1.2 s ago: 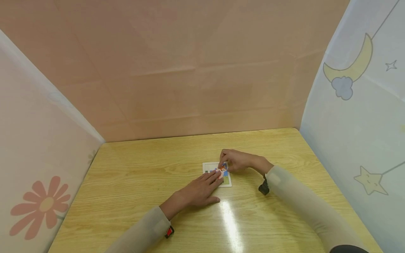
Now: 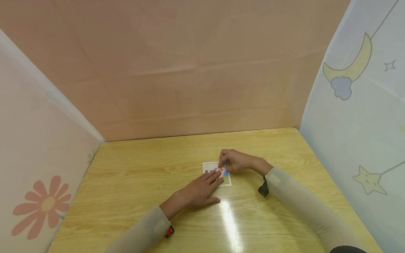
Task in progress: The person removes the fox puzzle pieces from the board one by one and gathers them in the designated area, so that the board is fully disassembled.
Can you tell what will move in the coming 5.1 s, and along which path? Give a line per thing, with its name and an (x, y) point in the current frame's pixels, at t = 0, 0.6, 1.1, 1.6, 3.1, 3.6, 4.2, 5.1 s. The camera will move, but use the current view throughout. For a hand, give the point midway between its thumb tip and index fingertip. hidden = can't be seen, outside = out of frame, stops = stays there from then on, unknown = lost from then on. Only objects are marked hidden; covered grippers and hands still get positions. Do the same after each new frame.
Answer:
blue puzzle piece with fox head: (224, 167) (224, 166) (224, 166) (229, 165) (251, 164) (257, 164) (263, 164) (268, 163)
right hand: (226, 171) (226, 170) (227, 167) (234, 166) (256, 166) (263, 166) (269, 166) (273, 166)

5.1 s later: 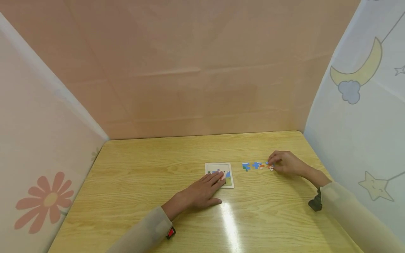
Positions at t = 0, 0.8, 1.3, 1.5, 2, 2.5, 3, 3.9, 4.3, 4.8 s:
right hand: (275, 168) (270, 168) (256, 168) (250, 168) (235, 170) (222, 173) (218, 174) (216, 177) stops

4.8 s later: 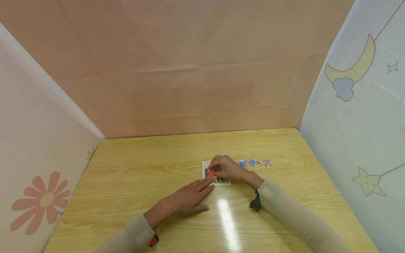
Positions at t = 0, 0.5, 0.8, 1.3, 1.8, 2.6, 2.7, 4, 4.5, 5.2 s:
orange and dark green puzzle piece: (209, 173) (209, 172) (209, 173) (209, 172) (212, 171) (224, 172) (226, 171) (242, 174) stops
right hand: (213, 174) (214, 174) (213, 174) (213, 174) (216, 173) (229, 173) (231, 173) (247, 175) (250, 176) (251, 176)

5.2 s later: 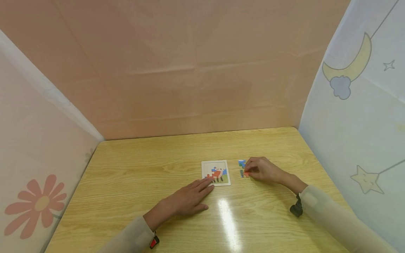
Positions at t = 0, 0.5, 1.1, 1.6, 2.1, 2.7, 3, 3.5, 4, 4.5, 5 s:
right hand: (250, 175) (250, 175) (242, 172) (231, 171) (223, 172) (219, 173) stops

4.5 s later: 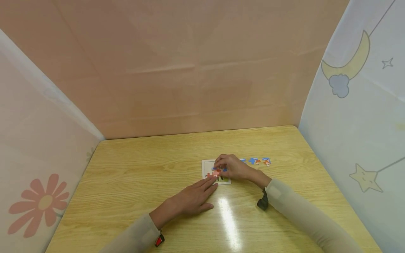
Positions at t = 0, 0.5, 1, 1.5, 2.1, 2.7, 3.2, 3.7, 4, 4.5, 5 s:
orange and blue fox body puzzle piece: (216, 171) (216, 171) (217, 170) (220, 169) (227, 167) (236, 168) (243, 168) (248, 168) (251, 169) (256, 170) (257, 171)
right hand: (219, 174) (218, 174) (220, 172) (223, 171) (232, 170) (240, 171) (247, 172) (254, 172) (258, 171) (263, 172) (263, 173)

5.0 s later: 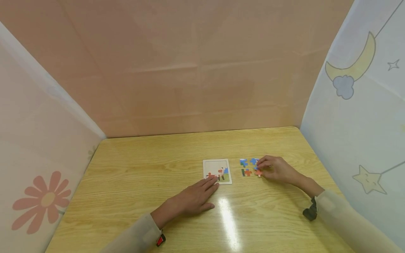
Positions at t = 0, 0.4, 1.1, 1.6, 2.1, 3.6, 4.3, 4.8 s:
right hand: (264, 174) (263, 175) (264, 175) (256, 170) (240, 168) (227, 173) stops

